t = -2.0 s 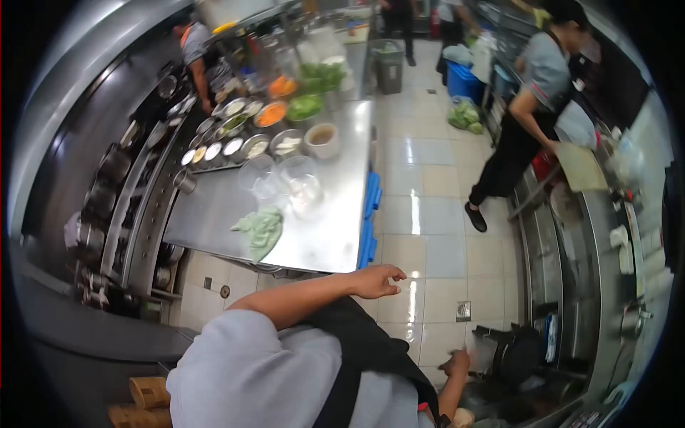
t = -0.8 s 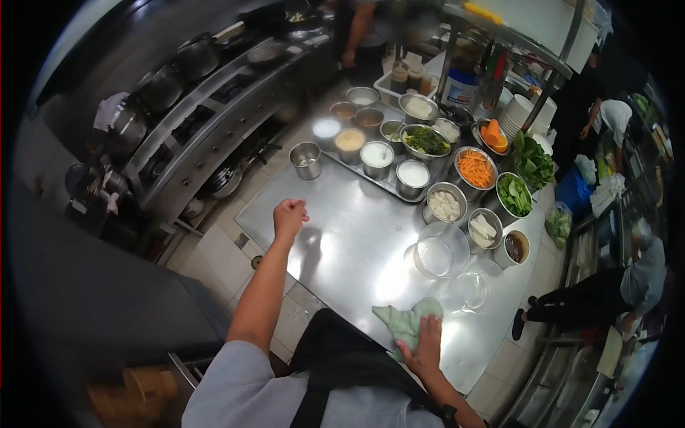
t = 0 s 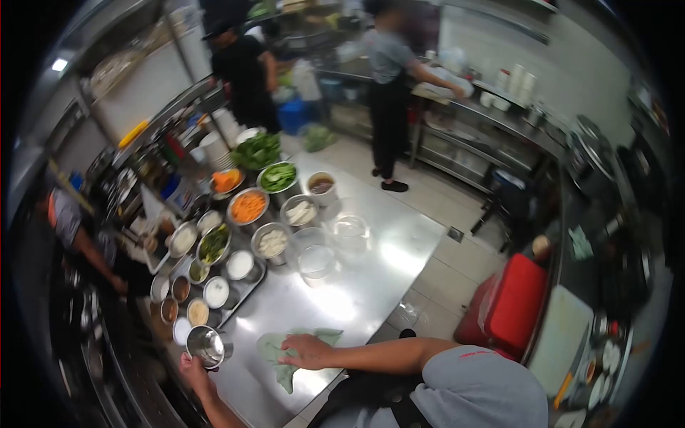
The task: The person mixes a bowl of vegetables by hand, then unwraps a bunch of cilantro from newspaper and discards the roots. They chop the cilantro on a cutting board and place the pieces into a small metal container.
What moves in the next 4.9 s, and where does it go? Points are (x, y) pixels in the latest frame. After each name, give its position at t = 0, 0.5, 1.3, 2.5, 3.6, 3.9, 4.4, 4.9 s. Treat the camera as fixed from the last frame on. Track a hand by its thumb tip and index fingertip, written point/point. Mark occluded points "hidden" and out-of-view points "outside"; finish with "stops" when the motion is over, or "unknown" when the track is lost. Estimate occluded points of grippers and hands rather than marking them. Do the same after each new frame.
light green cloth: (287, 351) (371, 356) hidden hidden hidden hidden hidden hidden
small metal cup: (207, 347) (405, 302) (577, 264) (583, 271) stops
cilantro bunch with roots: hidden (546, 401) (514, 414) (612, 298) (555, 418) outside outside outside
newspaper sheet: hidden (558, 419) (544, 427) (604, 297) (551, 415) (559, 417) (552, 410) (554, 406)
left hand: (199, 352)/(197, 352) (395, 296)/(390, 296) (579, 258)/(577, 258) (586, 307)/(581, 319) (538, 411)/(529, 417) (551, 405)/(541, 415) (550, 385)/(548, 387) outside/(533, 414)
right hand: (285, 360)/(283, 346) (456, 322)/(453, 321) outside/(537, 421) (585, 310)/(586, 312) (529, 417)/outside outside outside outside

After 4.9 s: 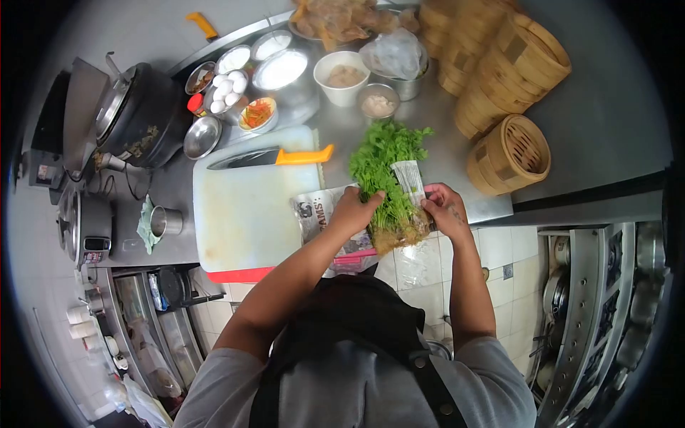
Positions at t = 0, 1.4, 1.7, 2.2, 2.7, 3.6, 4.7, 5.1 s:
newspaper sheet: (337, 219) (342, 234) (344, 236) (337, 228) stops
left hand: (380, 193)/(354, 189) (357, 208)/(332, 185) (350, 210)/(325, 186) (363, 212)/(339, 215) (377, 211)/(362, 207) (383, 206)/(374, 199) (391, 205)/(381, 206) (397, 203)/(389, 202)
right hand: (422, 199)/(424, 189) (435, 196)/(445, 183) (455, 190)/(463, 182) (434, 194)/(435, 192) (402, 214)/(406, 212) (411, 205)/(414, 200) (415, 210)/(419, 210) (412, 209)/(415, 204)

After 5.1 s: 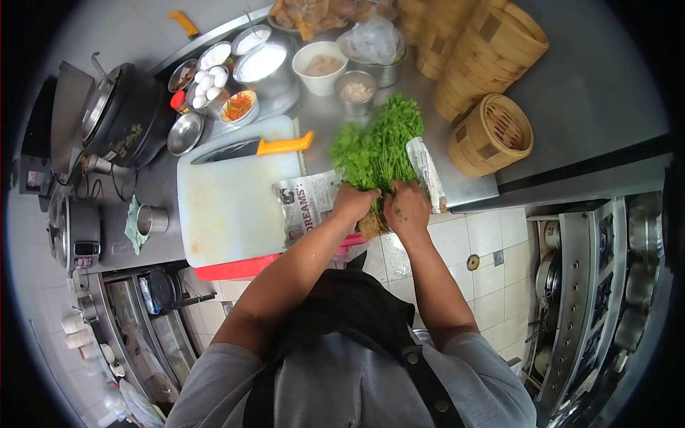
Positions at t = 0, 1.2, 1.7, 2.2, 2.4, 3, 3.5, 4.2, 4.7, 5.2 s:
cilantro bunch with roots: (371, 163) (352, 175) (351, 179) (325, 172) (311, 169) (336, 174) (326, 173) (426, 270) (425, 302) (443, 265)
left hand: (378, 186)/(370, 186) (359, 183)/(359, 185) (359, 187)/(362, 191) (328, 198)/(331, 184) (315, 203)/(319, 185) (328, 211)/(338, 191) (323, 218)/(329, 192) (397, 297)/(408, 282) (403, 315)/(407, 307) (425, 270)/(423, 266)
right hand: (393, 191)/(396, 186) (387, 185)/(390, 179) (364, 207)/(361, 198) (378, 197)/(381, 187) (375, 194)/(374, 189) (360, 195)/(366, 179) (383, 183)/(384, 182) (428, 300)/(409, 230) (416, 299)/(413, 291) (441, 262)/(435, 255)

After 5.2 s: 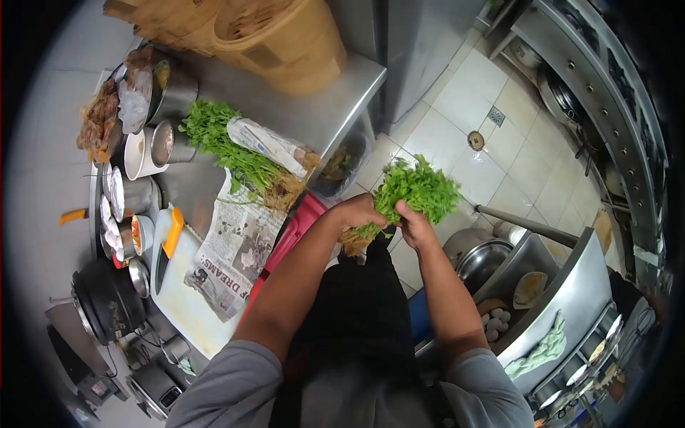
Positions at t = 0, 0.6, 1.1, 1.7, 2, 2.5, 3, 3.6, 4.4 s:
cilantro bunch with roots: (405, 200) (379, 230) (401, 213) (405, 185) (384, 146) (355, 144) (356, 153) stops
left hand: (383, 227)/(383, 220) (367, 245)/(377, 229) (393, 234)/(393, 234) (375, 209)/(352, 205) (366, 279)/(350, 288) (445, 386)/(432, 394) (442, 381)/(434, 393) stops
right hand: (397, 200)/(389, 194) (377, 250)/(346, 209) (408, 216)/(382, 203) (388, 194)/(379, 191) (354, 150)/(351, 143) (344, 144)/(343, 137) (345, 151)/(342, 141) (349, 152)/(347, 142) (355, 152)/(351, 144)

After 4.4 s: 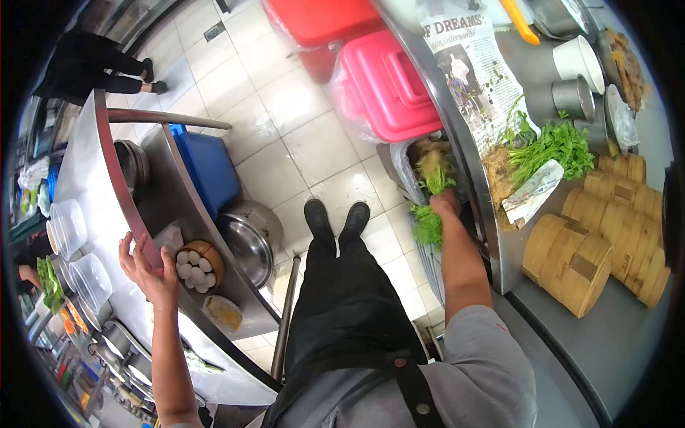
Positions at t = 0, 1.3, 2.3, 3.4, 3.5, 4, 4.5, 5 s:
cilantro bunch with roots: (431, 200) (427, 271) (319, 241) (416, 168) (412, 173) (417, 182) (417, 184) (420, 196)
right hand: (433, 200)/(439, 198) (428, 287)/(424, 245) (358, 277)/(345, 211) (431, 306)/(430, 305) (429, 310)/(429, 309) (437, 300)/(439, 297) (439, 299)/(441, 296) (435, 290)/(438, 286)

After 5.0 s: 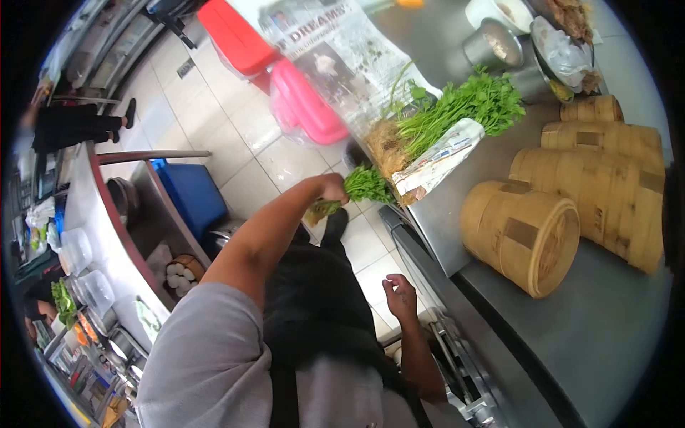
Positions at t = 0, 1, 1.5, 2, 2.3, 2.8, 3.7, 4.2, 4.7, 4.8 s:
cilantro bunch with roots: (355, 189) (99, 71) hidden outside outside outside outside stops
knife with orange handle: (410, 3) (410, 3) (404, 15) (401, 21) (328, 16) (326, 19) (374, 26) (337, 29) (325, 36) (321, 34)
left hand: (343, 202)/(337, 195) (88, 102)/(94, 95) unknown
right hand: (384, 279)/(390, 275) outside outside outside outside outside outside outside outside outside

